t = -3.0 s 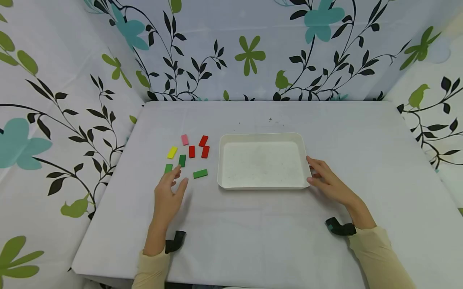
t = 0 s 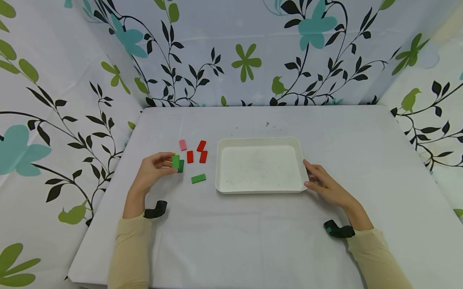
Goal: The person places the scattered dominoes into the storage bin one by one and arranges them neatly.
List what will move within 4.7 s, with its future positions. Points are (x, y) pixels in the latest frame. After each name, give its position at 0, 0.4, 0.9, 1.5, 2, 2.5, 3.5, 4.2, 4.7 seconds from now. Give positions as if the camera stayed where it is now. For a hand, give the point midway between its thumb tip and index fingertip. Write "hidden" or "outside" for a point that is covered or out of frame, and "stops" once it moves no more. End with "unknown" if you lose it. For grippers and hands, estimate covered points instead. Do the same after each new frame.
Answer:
light green domino: (176, 162) (208, 147) (243, 138) (274, 139) (287, 147) (290, 153) (292, 155) stops
left hand: (173, 162) (205, 147) (240, 138) (270, 140) (282, 147) (285, 153) (286, 155) (286, 155) (287, 146)

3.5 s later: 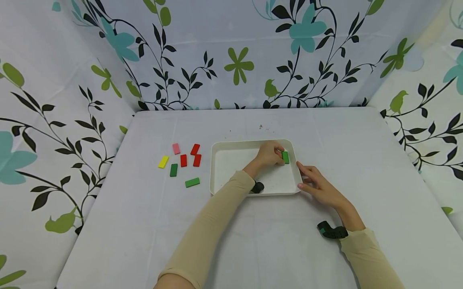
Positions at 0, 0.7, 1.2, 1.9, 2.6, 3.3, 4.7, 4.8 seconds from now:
left hand: (280, 157) (280, 157) (280, 148) (241, 131) (174, 136) (158, 153) (161, 161) (161, 161)

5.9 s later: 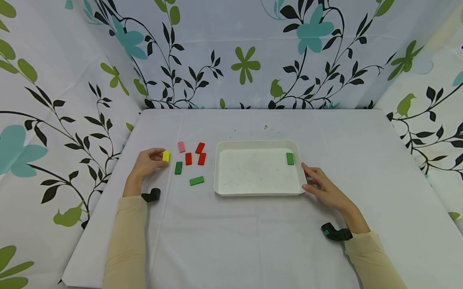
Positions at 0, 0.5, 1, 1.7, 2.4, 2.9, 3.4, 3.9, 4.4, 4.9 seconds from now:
yellow domino: (166, 157) (170, 146) (189, 133) (232, 128) (265, 134) (274, 141) (280, 146) (283, 152) (284, 155) (285, 157)
left hand: (163, 157) (168, 145) (187, 133) (229, 129) (262, 136) (271, 142) (276, 147) (278, 153) (279, 155) (279, 156)

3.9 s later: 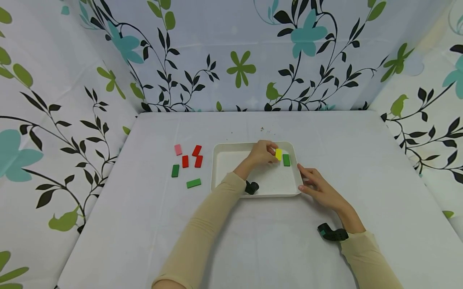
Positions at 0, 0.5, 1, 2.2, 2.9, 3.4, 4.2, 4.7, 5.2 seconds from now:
left hand: (274, 155) (274, 157) (275, 159) (276, 160) (275, 147) (256, 135) (194, 135) (172, 150) (171, 163)

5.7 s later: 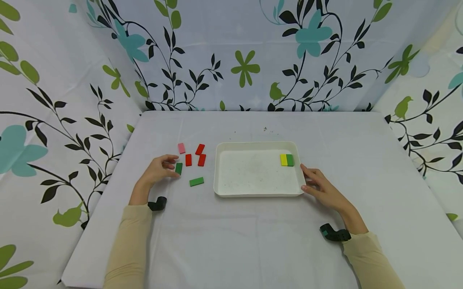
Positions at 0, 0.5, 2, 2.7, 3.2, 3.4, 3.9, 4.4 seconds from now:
dark green domino: (179, 169) (179, 169) (199, 141) (241, 134) (262, 137) (268, 139) (275, 148) (276, 154)
left hand: (176, 166) (176, 168) (196, 141) (238, 134) (259, 137) (265, 140) (272, 148) (272, 154)

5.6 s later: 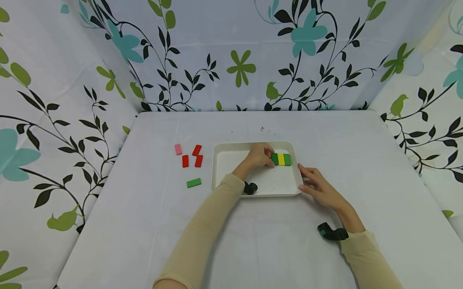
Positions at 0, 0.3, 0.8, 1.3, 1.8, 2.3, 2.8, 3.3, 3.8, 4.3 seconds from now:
left hand: (270, 160) (271, 160) (271, 160) (271, 156) (267, 144) (232, 132) (186, 131) (170, 140) (170, 145) (173, 148)

